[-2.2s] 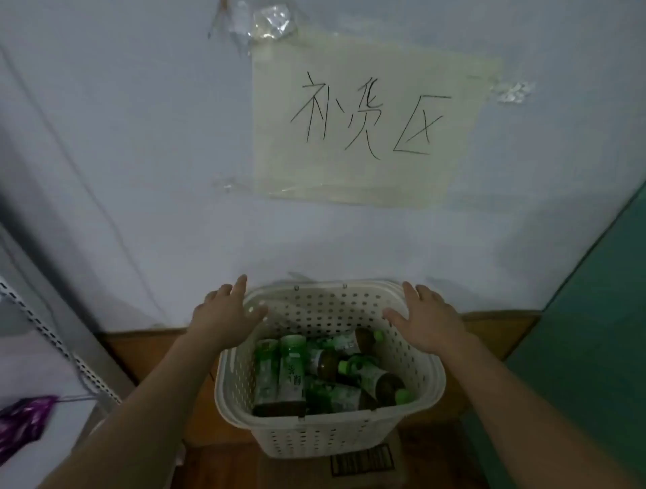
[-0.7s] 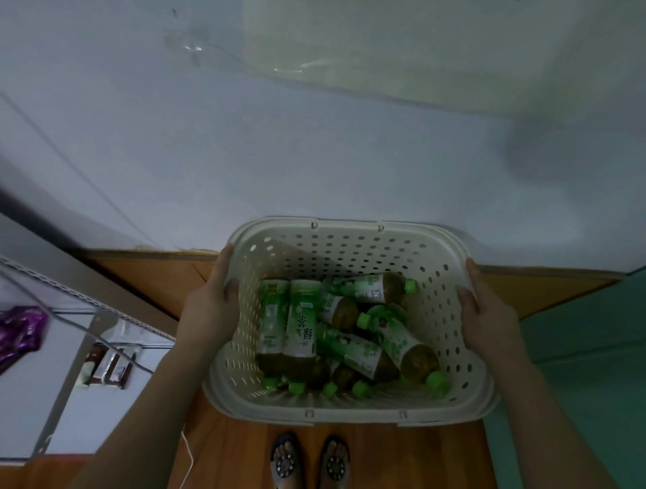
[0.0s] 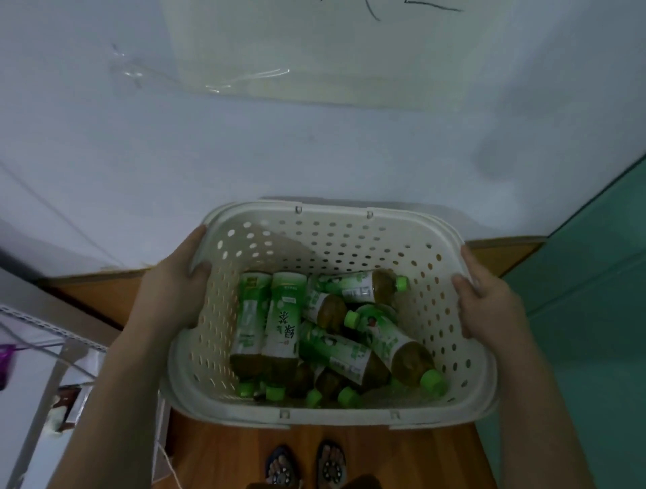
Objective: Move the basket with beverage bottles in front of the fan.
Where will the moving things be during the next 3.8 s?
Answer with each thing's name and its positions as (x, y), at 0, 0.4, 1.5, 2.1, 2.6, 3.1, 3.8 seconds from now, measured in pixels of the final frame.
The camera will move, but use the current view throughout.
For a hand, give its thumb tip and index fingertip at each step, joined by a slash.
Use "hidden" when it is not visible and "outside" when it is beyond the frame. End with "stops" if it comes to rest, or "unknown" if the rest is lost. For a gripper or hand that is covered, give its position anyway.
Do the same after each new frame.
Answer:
white perforated plastic basket: (331, 317) (391, 365) outside hidden hidden hidden hidden
left hand: (205, 260)/(203, 223) (272, 259)/(278, 221) outside unknown

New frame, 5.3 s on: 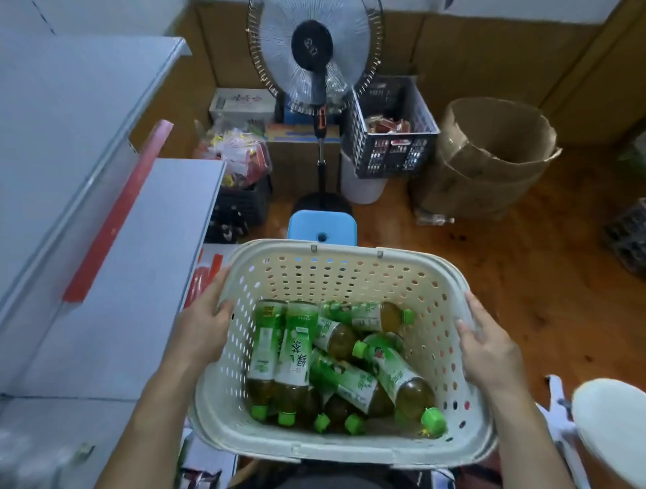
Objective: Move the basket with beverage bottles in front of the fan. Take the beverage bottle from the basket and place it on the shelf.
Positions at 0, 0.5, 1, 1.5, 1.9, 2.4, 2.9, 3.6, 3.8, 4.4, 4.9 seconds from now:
white perforated plastic basket: (343, 353) (341, 232) (323, 185) (323, 177) stops
green tea bottle: (264, 353) (264, 353) (264, 353) (264, 353) (264, 353) (264, 353) (264, 353) (291, 207) (301, 202) (300, 169) (303, 154)
green tea bottle: (295, 357) (295, 357) (295, 357) (295, 357) (295, 357) (295, 357) (295, 357) (315, 199) (332, 189) (337, 163) (328, 156)
left hand: (228, 299)/(229, 262) (248, 209)/(244, 181) (256, 168)/(255, 146) (265, 168)/(260, 147) (264, 170)/(258, 150) (295, 186)/(284, 176) (290, 224)/(275, 215) (293, 214)/(281, 214) (301, 202)/(289, 203) (304, 172)/(294, 168) (312, 147)/(302, 145)
right hand: (461, 320)/(466, 293) (427, 208)/(431, 189) (399, 175)/(404, 162) (389, 170)/(394, 159) (388, 175)/(395, 161) (338, 180)/(350, 169) (301, 216)/(316, 212) (314, 202)/(323, 205) (334, 183)/(344, 192) (342, 164)/(350, 155) (323, 157)/(328, 149)

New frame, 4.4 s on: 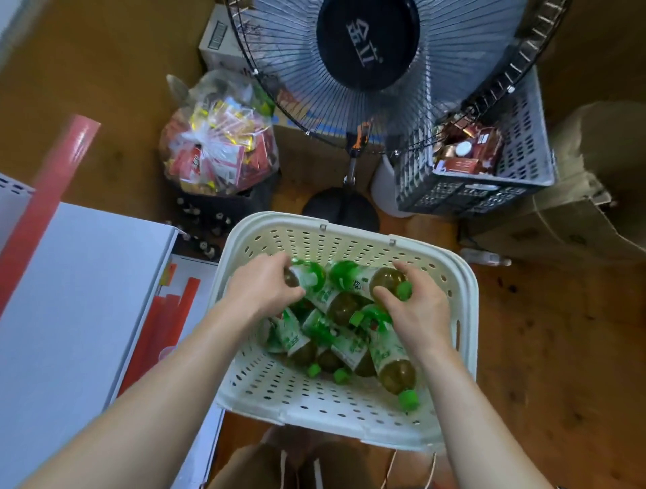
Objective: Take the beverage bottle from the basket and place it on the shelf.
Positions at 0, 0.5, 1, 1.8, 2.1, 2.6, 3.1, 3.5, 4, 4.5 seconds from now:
green tea bottle: (301, 276) (308, 258) (298, 280) outside hidden hidden hidden hidden hidden hidden
green tea bottle: (368, 280) (355, 263) (336, 273) hidden hidden hidden hidden hidden hidden hidden
left hand: (305, 291)/(291, 266) (326, 252)/(311, 230) (315, 242)/(308, 238) unknown
right hand: (376, 289)/(395, 264) (345, 267)/(358, 249) (334, 245)/(340, 230) unknown

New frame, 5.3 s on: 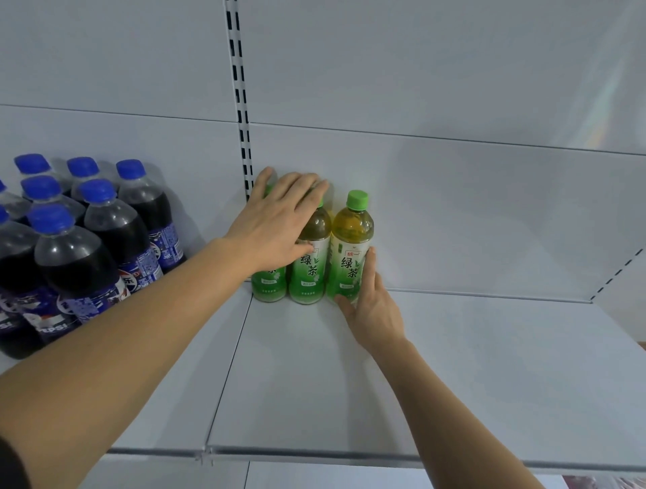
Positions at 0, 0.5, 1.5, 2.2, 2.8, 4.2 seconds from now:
left hand: (316, 251)/(322, 178) (361, 260)/(359, 202) outside outside outside outside
right hand: (336, 296)/(371, 252) (374, 313)/(402, 277) outside outside outside outside

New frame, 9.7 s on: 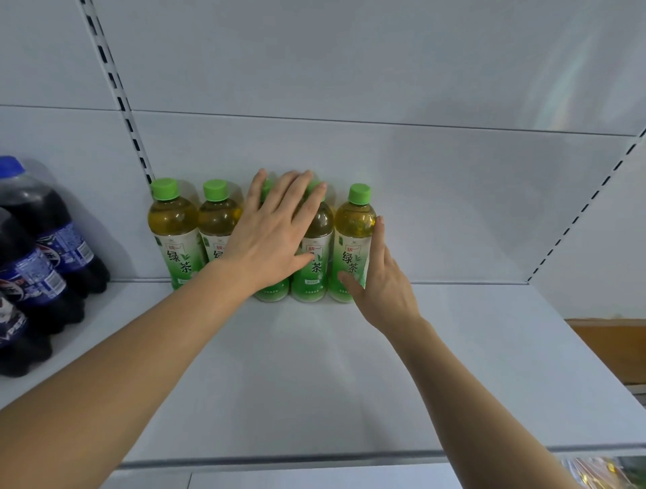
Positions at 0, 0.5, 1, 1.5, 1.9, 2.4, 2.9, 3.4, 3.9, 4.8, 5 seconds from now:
left hand: (313, 256)/(316, 181) (392, 294)/(387, 237) outside outside outside outside outside outside outside outside outside/(493, 432)
right hand: (342, 274)/(380, 221) (408, 319)/(449, 279) outside outside outside outside outside outside outside outside outside/(636, 486)

